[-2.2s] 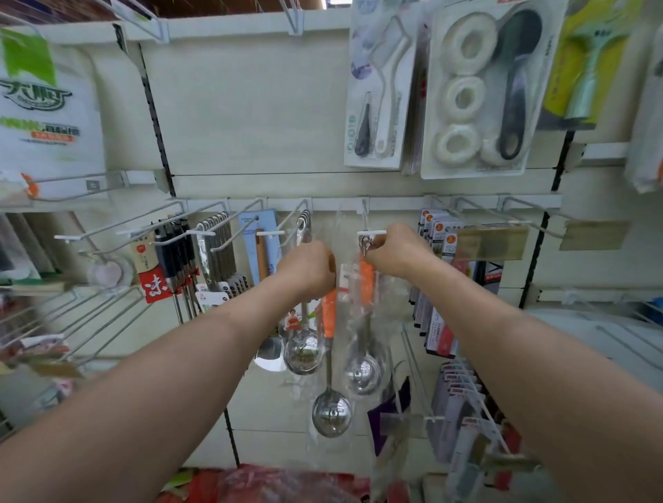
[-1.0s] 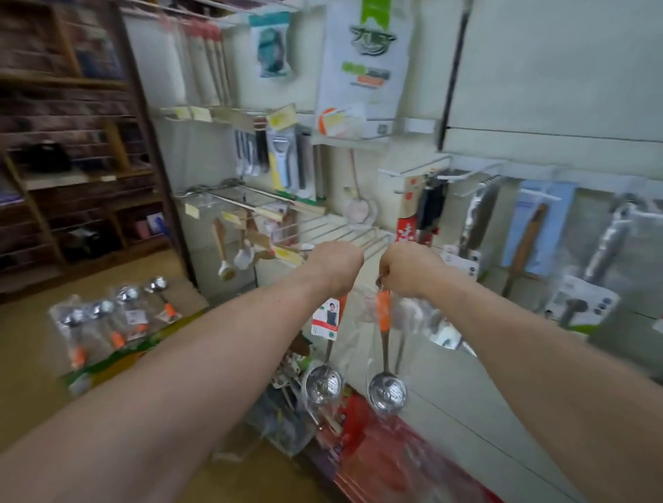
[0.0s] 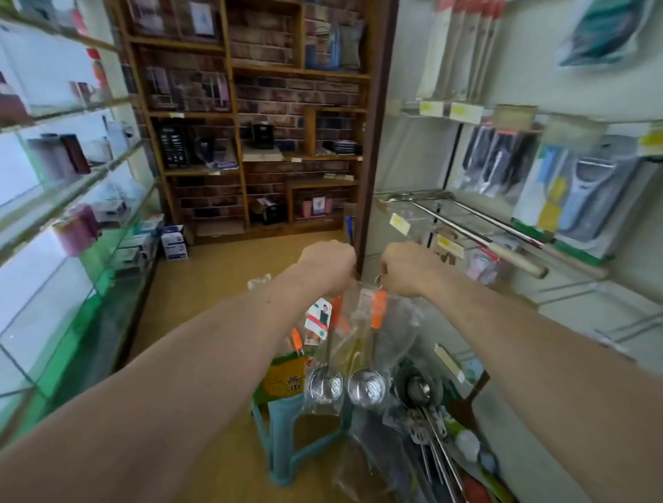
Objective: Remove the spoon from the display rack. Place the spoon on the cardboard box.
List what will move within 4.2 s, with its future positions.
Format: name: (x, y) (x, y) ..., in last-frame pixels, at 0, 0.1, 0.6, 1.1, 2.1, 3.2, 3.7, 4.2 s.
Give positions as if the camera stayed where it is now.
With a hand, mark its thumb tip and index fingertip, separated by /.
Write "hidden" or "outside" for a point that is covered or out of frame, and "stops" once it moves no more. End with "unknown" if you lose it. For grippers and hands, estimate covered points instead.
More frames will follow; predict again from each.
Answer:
orange-handled ladle in plastic wrap: (329, 342) (316, 332) (284, 282) (276, 280) (296, 310) (300, 302) stops
orange-handled ladle in plastic wrap: (373, 340) (356, 326) (335, 264) (328, 263) (318, 306) (325, 315) stops
left hand: (335, 273)/(341, 274) (317, 264)/(321, 267) (258, 232)/(258, 239) (264, 272)/(260, 276) (297, 338)/(296, 330) (334, 274)/(336, 269) (446, 254)/(448, 247) outside
right hand: (385, 274)/(385, 273) (370, 261)/(368, 262) (351, 225)/(353, 226) (347, 251)/(347, 248) (329, 333)/(327, 324) (378, 279)/(374, 278) (501, 274)/(502, 257) outside

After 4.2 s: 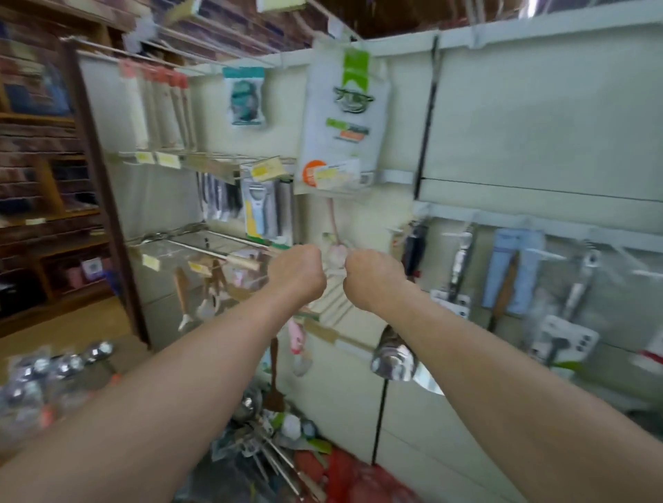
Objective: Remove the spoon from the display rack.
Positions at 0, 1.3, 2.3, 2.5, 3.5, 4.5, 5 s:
orange-handled ladle in plastic wrap: hidden outside outside outside outside (626, 451) (420, 424)
orange-handled ladle in plastic wrap: hidden hidden hidden outside outside outside (568, 455)
left hand: (313, 268)/(314, 261) outside outside outside outside outside (463, 365)/(463, 370)
right hand: (356, 270)/(350, 260) outside outside outside outside outside (543, 402)/(553, 406)

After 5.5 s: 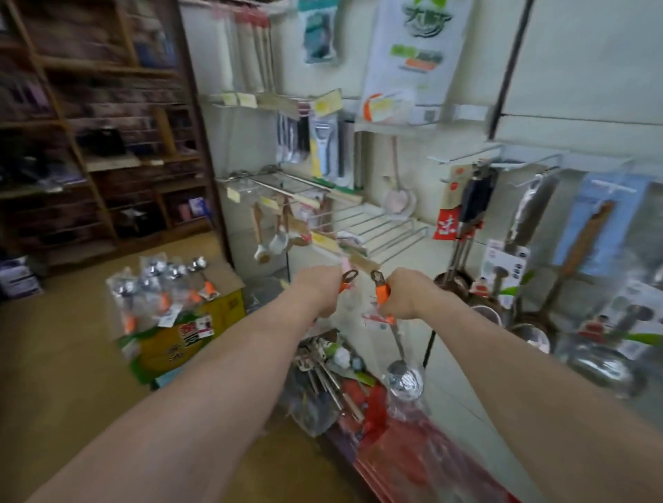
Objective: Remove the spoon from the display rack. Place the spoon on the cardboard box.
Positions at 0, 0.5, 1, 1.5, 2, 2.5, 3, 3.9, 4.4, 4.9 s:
orange-handled ladle in plastic wrap: (331, 301) (220, 278) (153, 270) (140, 253) (119, 265) (148, 280) (146, 288) (147, 295) (147, 295) hidden
orange-handled ladle in plastic wrap: (396, 337) (263, 286) (187, 264) (170, 247) (186, 244) (192, 267) (199, 277) (195, 275) (195, 275) hidden
left hand: (327, 292)/(332, 285) (207, 262)/(216, 263) (132, 251)/(147, 250) (129, 242)/(138, 239) (140, 245)/(150, 247) (159, 291)/(159, 293) (156, 296)/(164, 295) (151, 275)/(155, 267) (150, 244)/(142, 234) (206, 210)/(205, 195)
right hand: (384, 305)/(391, 302) (248, 269)/(257, 267) (172, 253)/(177, 252) (159, 240)/(160, 239) (174, 239)/(173, 238) (178, 279)/(175, 282) (185, 293)/(184, 295) (180, 257)/(177, 264) (179, 234)/(180, 235) (227, 205)/(231, 203)

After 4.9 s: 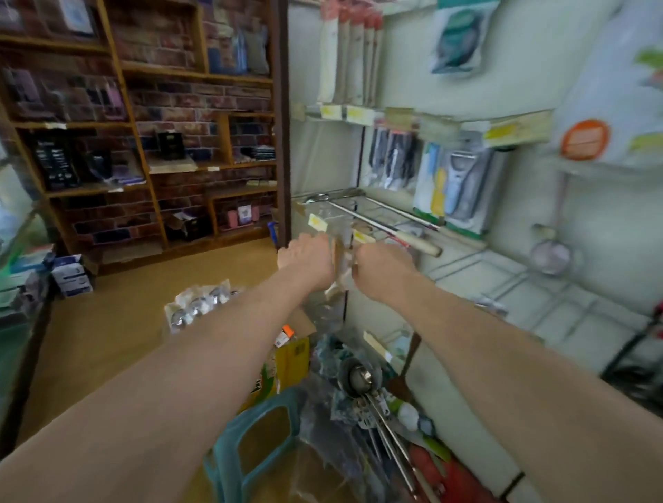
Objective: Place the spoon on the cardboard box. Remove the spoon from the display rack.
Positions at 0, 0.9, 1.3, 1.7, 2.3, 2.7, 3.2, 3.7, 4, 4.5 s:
orange-handled ladle in plastic wrap: hidden hidden hidden hidden outside hidden hidden outside outside (481, 483)
left hand: (325, 266)/(321, 242) outside outside unknown
right hand: (358, 264)/(358, 257) outside unknown

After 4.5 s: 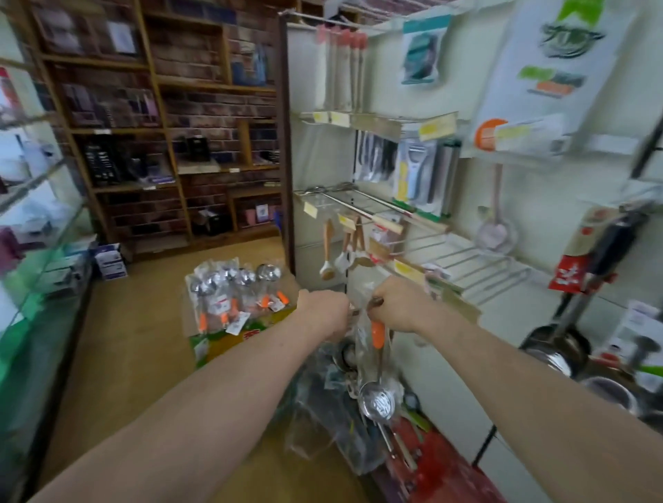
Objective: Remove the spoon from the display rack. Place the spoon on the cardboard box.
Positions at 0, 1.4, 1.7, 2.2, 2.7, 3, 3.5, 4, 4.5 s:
orange-handled ladle in plastic wrap: (378, 359) (234, 240) (235, 247) (234, 265) stops
left hand: (332, 320)/(336, 319) (207, 267)/(211, 266) (212, 278)/(215, 277) (214, 291)/(216, 286) (216, 293)/(218, 290) (220, 288)/(221, 286) (231, 257)/(231, 254) (268, 237)/(270, 233) (348, 231)/(351, 228)
right hand: (376, 307)/(380, 318) (237, 232)/(231, 237) (232, 242)/(231, 243) (234, 258)/(234, 257) (236, 285)/(232, 288) (235, 271)/(234, 274) (251, 250)/(249, 252) (290, 242)/(293, 237) (385, 240)/(387, 233)

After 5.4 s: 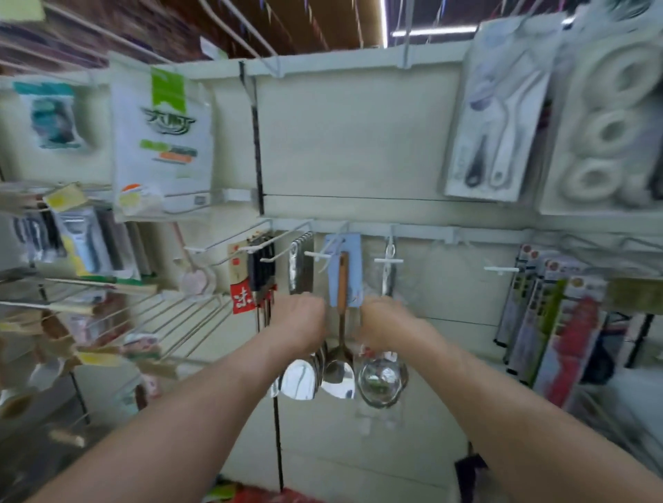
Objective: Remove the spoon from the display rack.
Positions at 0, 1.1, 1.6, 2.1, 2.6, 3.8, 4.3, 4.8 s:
all-steel ladle with label: (385, 322) (383, 312) (388, 335) (393, 372) (356, 387) (356, 346) (365, 385) (366, 404)
all-steel ladle with label: hidden hidden hidden hidden (393, 318) (386, 323) (393, 350) (388, 390)
left hand: (316, 319)/(314, 312) (390, 277)/(388, 274) (385, 281)/(388, 284) (394, 309)/(386, 300) (377, 321)/(365, 326) (373, 291)/(362, 296) (377, 304)/(367, 316) (374, 317)/(372, 310)
right hand: (361, 327)/(359, 318) (387, 263)/(394, 260) (387, 269)/(387, 276) (382, 306)/(383, 303) (400, 288)/(389, 284) (394, 280)/(393, 278) (376, 289)/(387, 292) (372, 295)/(389, 298)

